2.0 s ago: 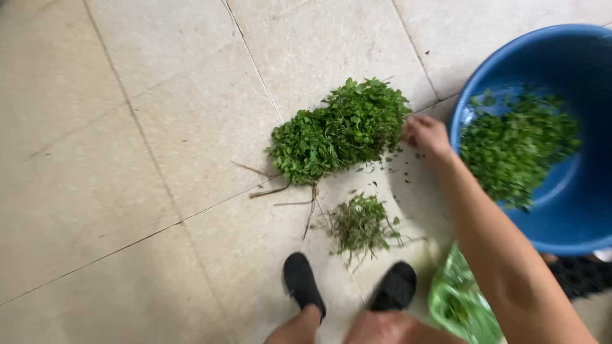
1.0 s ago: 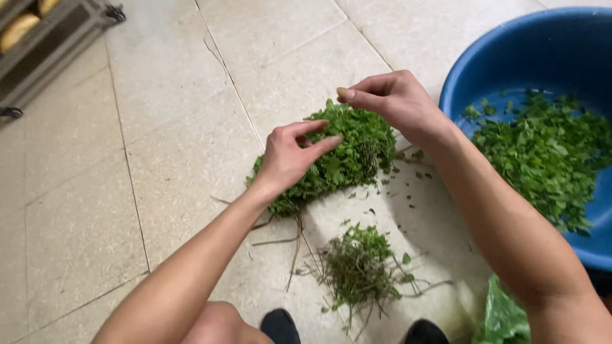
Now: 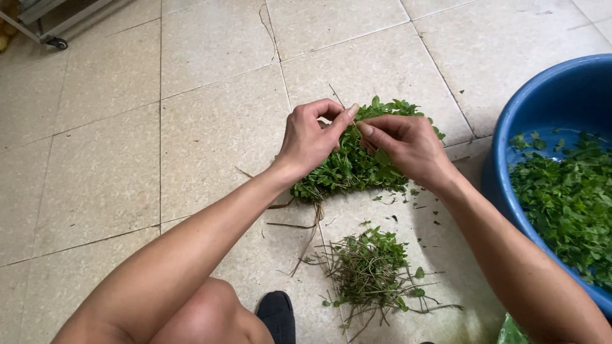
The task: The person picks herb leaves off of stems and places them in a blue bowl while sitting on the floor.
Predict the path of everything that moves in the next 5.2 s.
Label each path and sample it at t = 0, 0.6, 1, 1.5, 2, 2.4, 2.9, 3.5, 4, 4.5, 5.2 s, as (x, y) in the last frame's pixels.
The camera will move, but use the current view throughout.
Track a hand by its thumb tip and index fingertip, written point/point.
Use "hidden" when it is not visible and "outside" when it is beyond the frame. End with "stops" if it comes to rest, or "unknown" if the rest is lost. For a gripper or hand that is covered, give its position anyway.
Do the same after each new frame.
leafy herb sprig: (356, 124) (368, 137) (377, 135) (374, 138) (374, 147) (389, 138) hidden hidden hidden hidden hidden
leafy herb sprig: hidden hidden hidden hidden hidden hidden hidden hidden (377, 142) (381, 138) (392, 153)
left hand: (355, 112)/(348, 123) (364, 107)/(362, 115) (371, 114)/(370, 127) (377, 128)/(374, 126) (380, 130)/(376, 129) (380, 128)/(380, 126) (395, 202)/(389, 207) (376, 154)/(375, 150) (380, 113)/(380, 113) (368, 106)/(371, 106) (390, 124)/(398, 122)
right hand: (364, 131)/(359, 131) (395, 138)/(383, 132) (385, 151)/(381, 157) (398, 144)/(388, 150) (378, 160)/(374, 163) (398, 148)/(383, 151) (430, 157)/(420, 166) (452, 184)/(439, 193) (428, 161)/(408, 163) (425, 152)/(415, 147) (397, 148)/(391, 156)

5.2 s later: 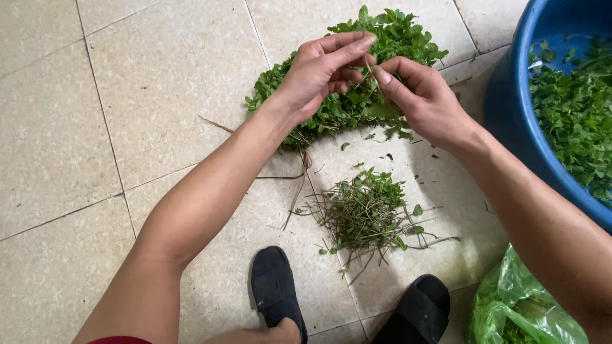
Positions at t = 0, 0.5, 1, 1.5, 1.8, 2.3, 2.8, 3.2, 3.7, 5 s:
leafy herb sprig: (373, 84) (364, 84) (382, 88) (367, 72) (380, 81) hidden hidden hidden hidden hidden
leafy herb sprig: hidden hidden hidden hidden hidden hidden hidden (385, 65) (372, 95) (370, 96)
left hand: (363, 45)/(370, 42) (369, 54)/(364, 44) (371, 56)/(369, 50) (363, 55)/(359, 52) (362, 62)/(359, 60) (363, 173)/(357, 147) (384, 179)/(382, 158) (363, 70)/(366, 61) (363, 107)/(362, 106) (364, 92)/(364, 94)
right hand: (380, 76)/(373, 88) (390, 71)/(380, 75) (385, 72)/(383, 81) (379, 94)/(380, 97) (403, 85)/(395, 98) (414, 107)/(401, 113) (359, 82)/(361, 73) (398, 32)/(393, 43) (370, 95)/(365, 95) (375, 101)/(365, 113)

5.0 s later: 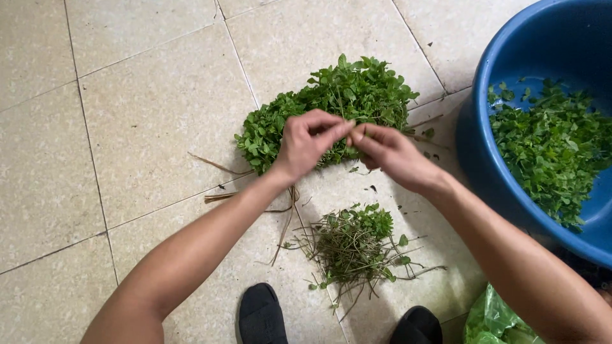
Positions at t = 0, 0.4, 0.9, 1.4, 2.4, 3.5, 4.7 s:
leafy herb sprig: (352, 134) (336, 236) hidden hidden hidden hidden hidden
leafy herb sprig: hidden hidden (358, 120) (355, 126) (342, 142) (341, 140) (347, 136)
left hand: (346, 130)/(346, 132) (331, 245)/(321, 240) (342, 139)/(344, 135) (348, 129)/(350, 123) (341, 127)/(340, 132) (342, 123)/(339, 121) (338, 114)/(336, 115)
right hand: (356, 138)/(348, 148) (370, 121)/(373, 125) (365, 124)/(367, 122) (369, 110)/(360, 107) (348, 146)/(347, 143) (356, 134)/(347, 147) (354, 131)/(342, 140)

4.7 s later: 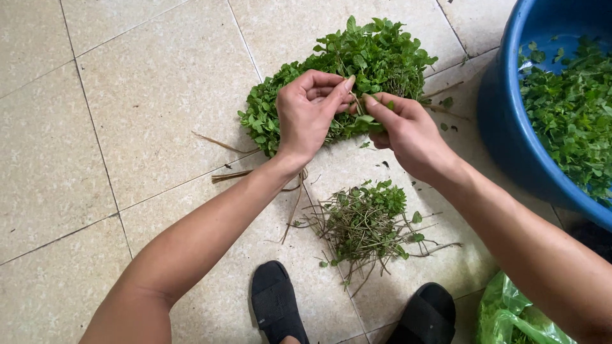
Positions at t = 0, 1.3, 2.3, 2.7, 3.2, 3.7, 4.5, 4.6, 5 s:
leafy herb sprig: hidden (327, 100) (354, 79) (360, 91) (360, 119) (356, 116) (348, 107) (349, 107) (359, 102)
left hand: (348, 81)/(345, 83) (332, 77)/(327, 81) (326, 43)/(335, 49) (350, 87)/(352, 84) (351, 103)/(353, 100) (345, 103)/(343, 106) (351, 92)/(345, 90) (351, 91)/(344, 91) (350, 86)/(349, 87)
right hand: (366, 102)/(353, 111) (586, 76)/(580, 81) (360, 72)/(357, 80) (375, 69)/(361, 64) (371, 100)/(371, 97) (360, 114)/(357, 103) (371, 101)/(364, 105) (363, 108)/(353, 110) (360, 105)/(357, 115)

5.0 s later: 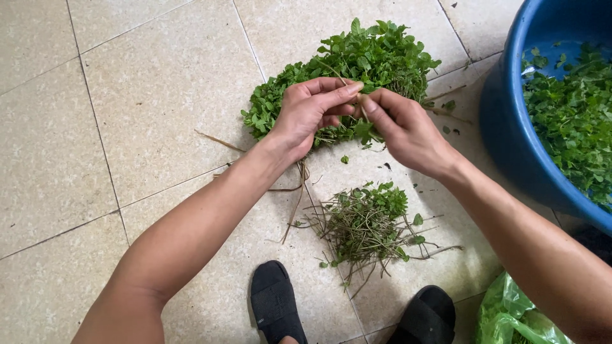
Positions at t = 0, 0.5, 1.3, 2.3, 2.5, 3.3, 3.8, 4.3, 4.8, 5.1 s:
leafy herb sprig: hidden hidden hidden (345, 94) (354, 96) (359, 96) (363, 98) (362, 86) hidden hidden
left hand: (353, 90)/(352, 90) (348, 76)/(350, 71) (374, 195)/(375, 184) (344, 57)/(342, 58) (354, 74)/(354, 74) (358, 71)/(353, 67) (359, 67)/(356, 61) (344, 58)/(342, 59) (365, 175)/(364, 174) (369, 179)/(366, 170)
right hand: (363, 108)/(359, 118) (375, 90)/(368, 104) (407, 97)/(399, 111) (388, 100)/(373, 91) (366, 94)/(360, 86) (380, 85)/(371, 90) (383, 90)/(376, 92) (375, 100)/(364, 115) (402, 94)/(391, 101) (369, 107)/(371, 99)

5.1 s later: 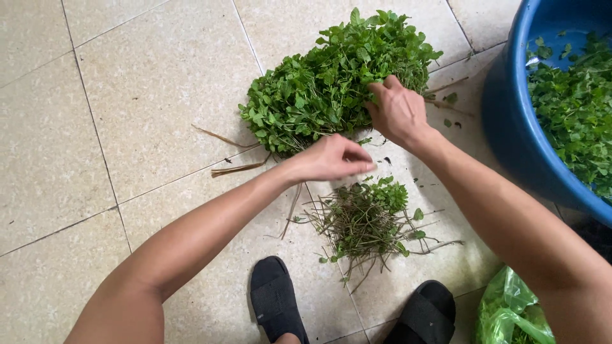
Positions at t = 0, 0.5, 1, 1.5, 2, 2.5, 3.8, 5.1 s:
leafy herb sprig: hidden (363, 87) (360, 101) (367, 94) (368, 92) (365, 84) hidden hidden
left hand: (370, 175)/(367, 165) (350, 100)/(355, 88) (358, 77)/(363, 79) (361, 84)/(360, 85) (357, 69)/(359, 73) (352, 66)/(354, 74) (357, 86)/(355, 82) (362, 88)/(361, 89)
right hand: (371, 101)/(373, 92) (371, 98)/(373, 98) (372, 104)/(364, 116) (365, 102)/(369, 99) (378, 87)/(372, 91) (374, 92)/(364, 103) (392, 98)/(377, 103) (369, 104)/(365, 109)

